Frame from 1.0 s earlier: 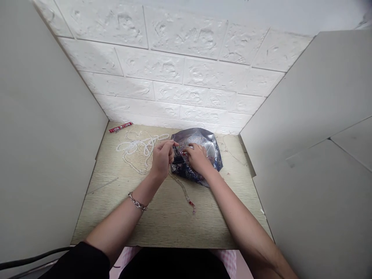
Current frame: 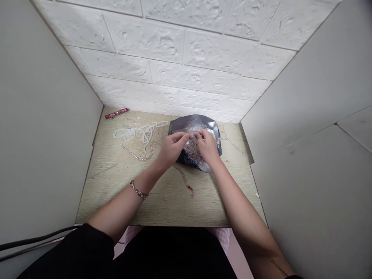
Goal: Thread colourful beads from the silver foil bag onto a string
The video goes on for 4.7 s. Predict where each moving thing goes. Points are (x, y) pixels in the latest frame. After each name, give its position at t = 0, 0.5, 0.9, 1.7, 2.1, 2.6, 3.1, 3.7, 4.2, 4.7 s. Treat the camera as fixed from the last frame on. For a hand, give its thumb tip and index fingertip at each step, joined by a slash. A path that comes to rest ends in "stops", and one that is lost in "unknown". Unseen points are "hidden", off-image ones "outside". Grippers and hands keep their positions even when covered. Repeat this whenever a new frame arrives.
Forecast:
right hand: (196, 133)/(196, 138) (199, 139)/(197, 140) (199, 139)/(196, 139) (201, 139)/(199, 139) (201, 140)/(198, 140) (203, 139)/(200, 140) (202, 139)/(200, 140) (201, 140)/(199, 141) (199, 141)/(197, 141) (196, 143)/(192, 142)

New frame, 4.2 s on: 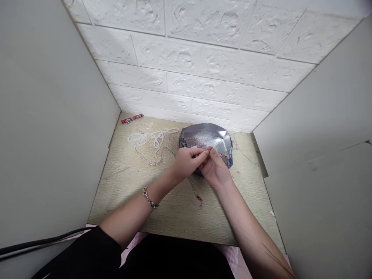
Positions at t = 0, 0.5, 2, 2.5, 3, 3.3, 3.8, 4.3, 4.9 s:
left hand: (208, 154)/(210, 159) (208, 148)/(200, 161) (198, 149)/(196, 162) (189, 142)/(184, 155) (201, 155)/(188, 166) (197, 141)/(194, 168) (197, 142)/(203, 144) (210, 153)/(211, 159) (193, 135)/(191, 138)
right hand: (212, 149)/(209, 149) (208, 151)/(204, 150) (283, 149)/(271, 152) (247, 141)/(244, 146) (202, 163)/(199, 165) (216, 154)/(213, 152) (220, 150)/(219, 134) (210, 154)/(215, 132) (214, 150)/(206, 146)

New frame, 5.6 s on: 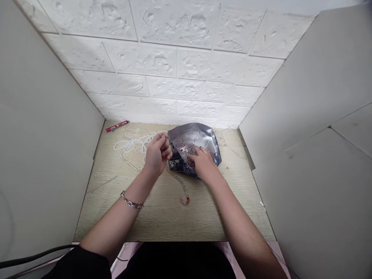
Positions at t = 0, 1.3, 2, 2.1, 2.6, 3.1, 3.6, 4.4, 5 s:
left hand: (169, 138)/(167, 140) (175, 148)/(177, 149) (175, 148)/(177, 149) (175, 147)/(177, 149) (175, 148)/(177, 149) (176, 147)/(178, 152) (175, 142)/(177, 148) (185, 147)/(185, 154) (186, 148)/(187, 153)
right hand: (196, 161)/(188, 156) (211, 160)/(208, 146) (198, 152)/(195, 146) (193, 154)/(187, 148) (188, 151)/(182, 149) (186, 150)/(184, 150) (195, 147)/(194, 148) (188, 150)/(186, 147) (188, 150)/(185, 147)

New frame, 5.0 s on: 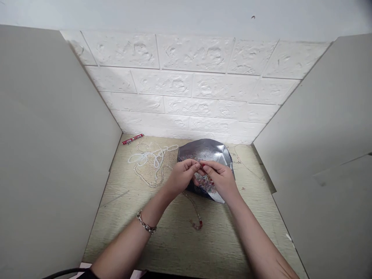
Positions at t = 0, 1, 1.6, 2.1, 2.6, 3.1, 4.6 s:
left hand: (201, 164)/(202, 170) (203, 169)/(203, 174) (185, 152)/(182, 165) (176, 152)/(181, 164) (186, 161)/(184, 163) (185, 153)/(186, 162) (194, 159)/(190, 167)
right hand: (204, 167)/(200, 164) (215, 162)/(214, 172) (205, 161)/(206, 172) (202, 159)/(200, 160) (200, 158)/(200, 162) (201, 158)/(201, 161) (207, 163)/(204, 162)

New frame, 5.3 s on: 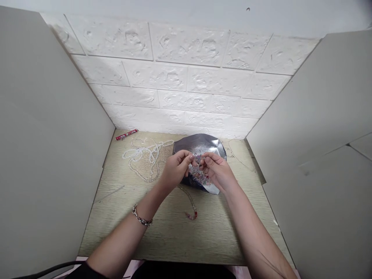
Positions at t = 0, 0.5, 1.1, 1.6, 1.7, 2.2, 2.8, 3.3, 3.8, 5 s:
left hand: (193, 155)/(192, 162) (195, 168)/(190, 172) (193, 175)/(189, 180) (193, 175)/(187, 179) (192, 174)/(186, 179) (192, 174)/(186, 179) (194, 172)/(188, 178) (195, 157)/(192, 164) (193, 157)/(191, 165) (196, 160)/(194, 166)
right hand: (206, 158)/(202, 157) (210, 167)/(205, 170) (192, 163)/(191, 172) unknown

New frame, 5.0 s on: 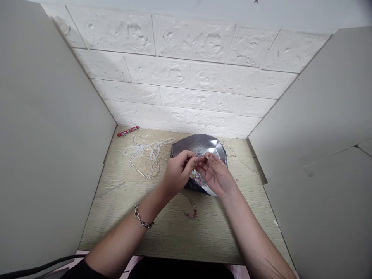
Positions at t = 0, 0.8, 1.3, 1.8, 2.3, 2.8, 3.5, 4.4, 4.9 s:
left hand: (197, 158)/(195, 164) (197, 160)/(195, 165) (210, 181)/(206, 185) (205, 198)/(201, 202) (208, 195)/(206, 197) (212, 186)/(211, 185) (216, 183)/(211, 183) (207, 162)/(206, 166) (207, 162)/(203, 168)
right hand: (209, 157)/(207, 157) (206, 158)/(204, 158) (211, 162)/(206, 163) (212, 163)/(209, 167) (211, 172)/(211, 180) (219, 170)/(220, 178) (219, 172)/(217, 178) (216, 165)/(212, 164) (212, 166)/(208, 165)

